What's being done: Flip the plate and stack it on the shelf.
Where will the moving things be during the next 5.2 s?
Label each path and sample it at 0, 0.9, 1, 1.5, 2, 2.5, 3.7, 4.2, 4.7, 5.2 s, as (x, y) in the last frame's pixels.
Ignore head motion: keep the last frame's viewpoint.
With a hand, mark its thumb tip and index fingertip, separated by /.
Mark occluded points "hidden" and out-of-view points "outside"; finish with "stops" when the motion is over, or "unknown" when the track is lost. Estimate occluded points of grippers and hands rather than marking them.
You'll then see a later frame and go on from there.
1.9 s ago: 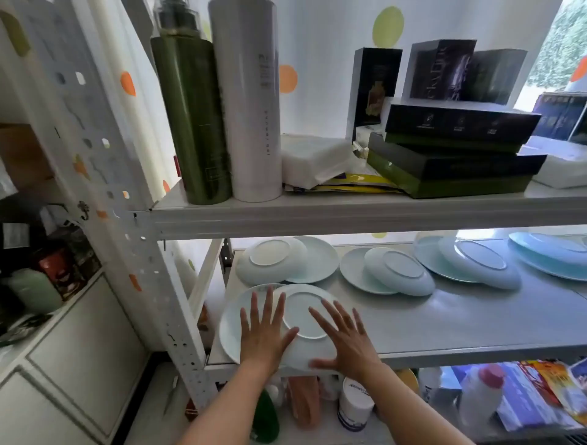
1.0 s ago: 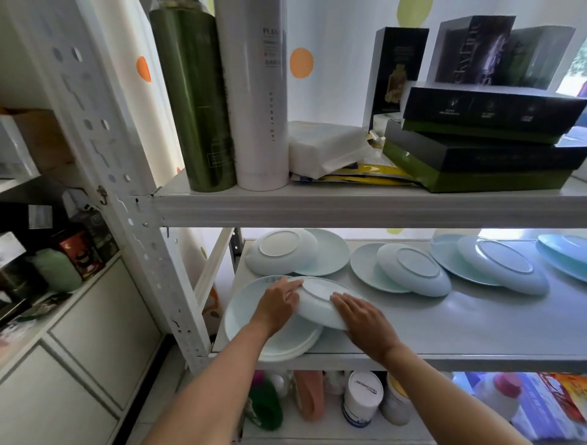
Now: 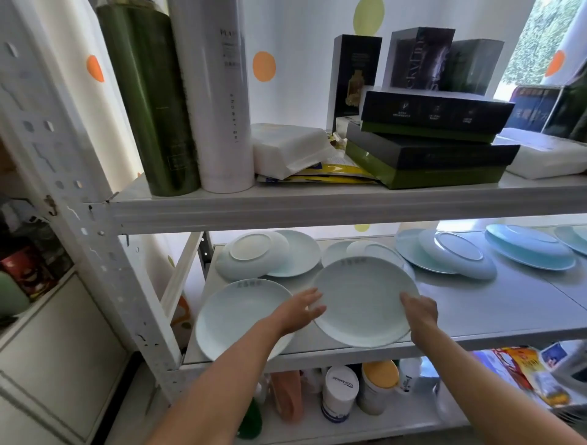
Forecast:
pale blue plate: (364, 301) (351, 320) (350, 320) (350, 324) (350, 324) (350, 324) (350, 324) (350, 324) hidden hidden
pale blue plate: (244, 320) (244, 320) (244, 320) (244, 320) (244, 320) (239, 322) (290, 292) (355, 320) (355, 322) (349, 321)
left hand: (323, 306)/(319, 291) (316, 324)/(313, 302) (312, 325)/(310, 301) (305, 304)/(299, 278) (289, 284)/(280, 259) (215, 317)/(195, 313) (242, 289)/(237, 284) (300, 311)/(295, 309) (302, 311)/(291, 303) (279, 303)/(269, 302)
right hand: (402, 296)/(403, 300) (388, 330)/(404, 337) (386, 329)/(405, 334) (381, 290)/(401, 284) (348, 294)/(355, 253) (290, 313)/(302, 304) (333, 299)/(335, 296) (392, 328)/(401, 319) (393, 319)/(400, 311) (353, 283)/(357, 279)

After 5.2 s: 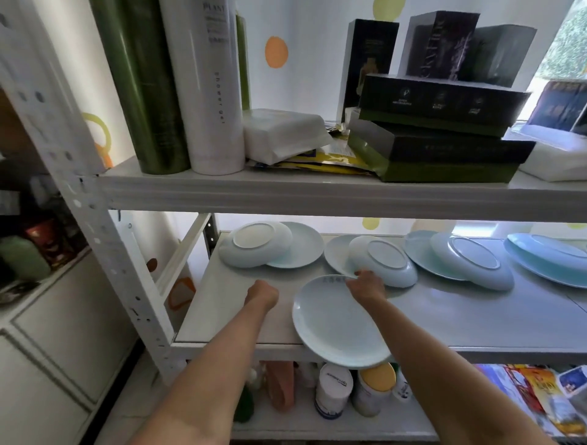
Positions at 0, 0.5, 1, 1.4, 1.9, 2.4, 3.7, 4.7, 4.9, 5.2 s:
pale blue plate: (255, 243) (255, 243) (255, 243) (251, 243) (237, 228) (259, 232) (346, 310) (342, 329) stops
pale blue plate: (298, 245) (298, 245) (298, 245) (298, 245) (298, 245) (298, 245) (298, 245) (283, 243) (284, 242) (300, 236)
left hand: (272, 293)/(264, 292) (244, 282)/(224, 253) (240, 268)/(248, 237) (244, 260)/(251, 247) (228, 260)/(229, 246) (222, 226)/(217, 216) (302, 278)/(291, 302) (271, 254)/(274, 252) (266, 257)/(269, 251) (274, 247)/(279, 242)
right hand: (349, 280)/(355, 276) (282, 259)/(289, 244) (267, 267)/(265, 242) (269, 267)/(263, 243) (263, 257)/(264, 214) (291, 228)/(313, 237) (387, 277)/(396, 291) (313, 244)/(315, 245) (311, 245)/(311, 246) (329, 232)/(332, 234)

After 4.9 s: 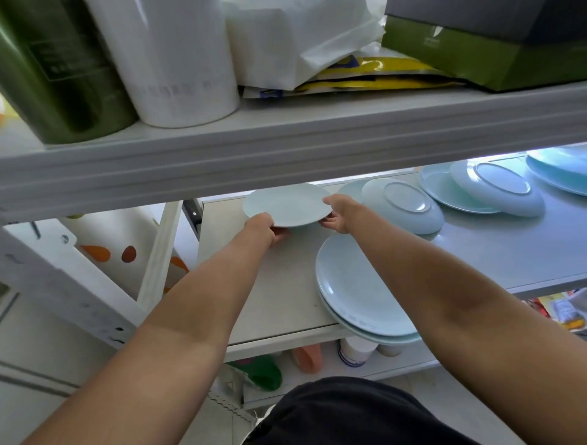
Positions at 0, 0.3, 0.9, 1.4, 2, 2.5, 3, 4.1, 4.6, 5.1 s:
pale blue plate: (287, 205) (307, 196) (388, 256) (385, 281) (379, 282) stops
pale blue plate: (498, 187) (498, 187) (498, 187) (498, 187) (498, 187) (498, 187) (507, 185) (516, 179) (526, 169) (523, 237)
left hand: (271, 227)/(271, 218) (280, 214)/(284, 206) (334, 265)/(337, 267) (319, 282)/(315, 281) (438, 240)/(407, 209) (503, 208)/(462, 187) (508, 184)/(486, 191) (512, 197)/(507, 181) (519, 139)/(505, 147) (485, 231)/(493, 234)
right hand: (324, 203)/(322, 203) (345, 184)/(347, 185) (443, 235)/(450, 248) (445, 246)/(447, 264) (516, 241)/(527, 218) (534, 216)/(548, 191) (531, 219)/(521, 182) (547, 205)/(531, 192) (565, 148)/(565, 138) (567, 192)/(556, 228)

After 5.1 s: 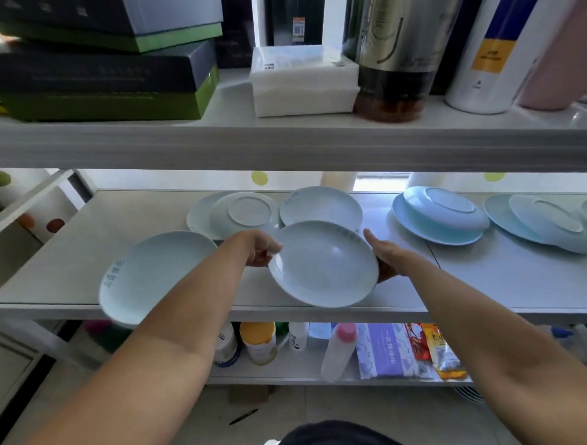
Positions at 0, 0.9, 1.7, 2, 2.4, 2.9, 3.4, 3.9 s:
pale blue plate: (323, 263) (319, 287) (319, 287) (319, 287) (319, 287) (319, 287) hidden hidden
pale blue plate: (321, 208) (321, 208) (323, 205) (325, 204) (326, 240) (316, 271) (317, 283) (317, 283)
left hand: (282, 250)/(279, 254) (297, 222)/(292, 224) (309, 218)/(311, 211) (287, 221)/(291, 213) (274, 241)/(287, 234) (267, 258)/(270, 260) (242, 224)/(229, 221) (219, 213)/(215, 212)
right hand: (365, 228)/(361, 261) (354, 218)/(354, 237) (352, 207)/(353, 219) (359, 206)/(371, 204) (358, 219)/(370, 239) (345, 242)/(371, 262) (311, 223)/(319, 216) (248, 239)/(252, 206)

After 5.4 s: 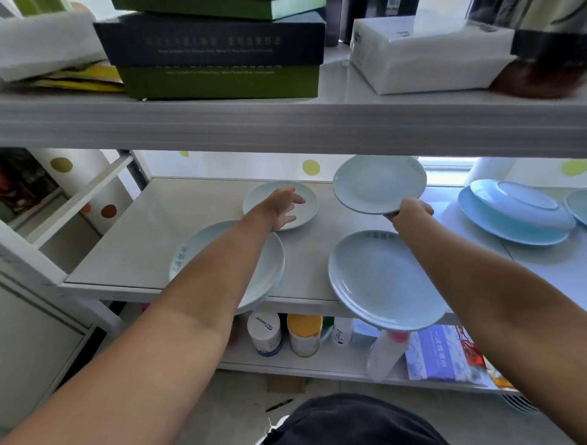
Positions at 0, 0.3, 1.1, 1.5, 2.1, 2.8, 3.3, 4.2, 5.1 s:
small pale blue plate: (380, 183) (387, 188) (524, 271) (510, 278) (503, 284) (503, 284) (503, 284) (503, 284) hidden
small pale blue plate: (281, 205) (281, 205) (281, 205) (281, 205) (281, 205) (281, 205) (284, 196) (512, 263) (503, 280)
left hand: (301, 202)/(295, 192) (335, 188)/(329, 195) (483, 260)/(473, 264) (492, 276)/(475, 274) (372, 206)/(351, 184) (248, 202)/(232, 199) (252, 201)/(251, 199) (459, 227)/(457, 253) (478, 226)/(491, 185)
right hand: (397, 224)/(428, 199) (425, 205)/(428, 201) outside (566, 286)/(558, 287) (506, 226)/(508, 210) (318, 207)/(333, 203) (314, 212)/(320, 210) (582, 284)/(575, 275) outside

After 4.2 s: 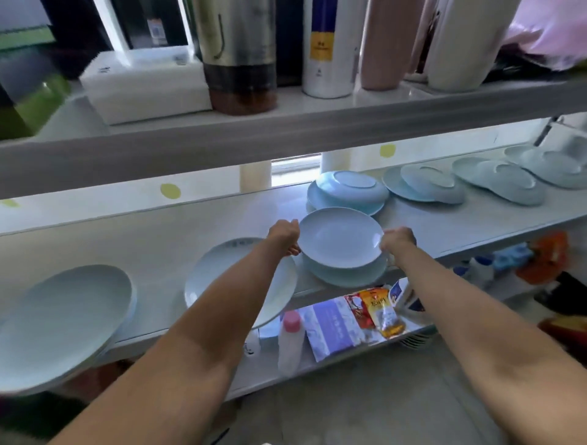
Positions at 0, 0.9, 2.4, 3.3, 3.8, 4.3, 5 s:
small pale blue plate: (340, 238) (344, 253) stops
pale blue plate: (351, 187) (351, 187) (336, 182) (271, 184) (241, 245) (243, 276) (258, 268)
left hand: (293, 219)/(298, 242) (314, 214)/(316, 177) (326, 191)/(331, 178) (235, 175)/(238, 179) (196, 254)/(190, 257) (184, 288)/(179, 299) (261, 208)/(258, 208)
right hand: (385, 241)/(383, 235) (386, 203)/(395, 177) (365, 184)/(345, 171) (310, 160)/(307, 164) (285, 230)/(291, 231) (287, 256)/(295, 254) (376, 215)/(379, 216)

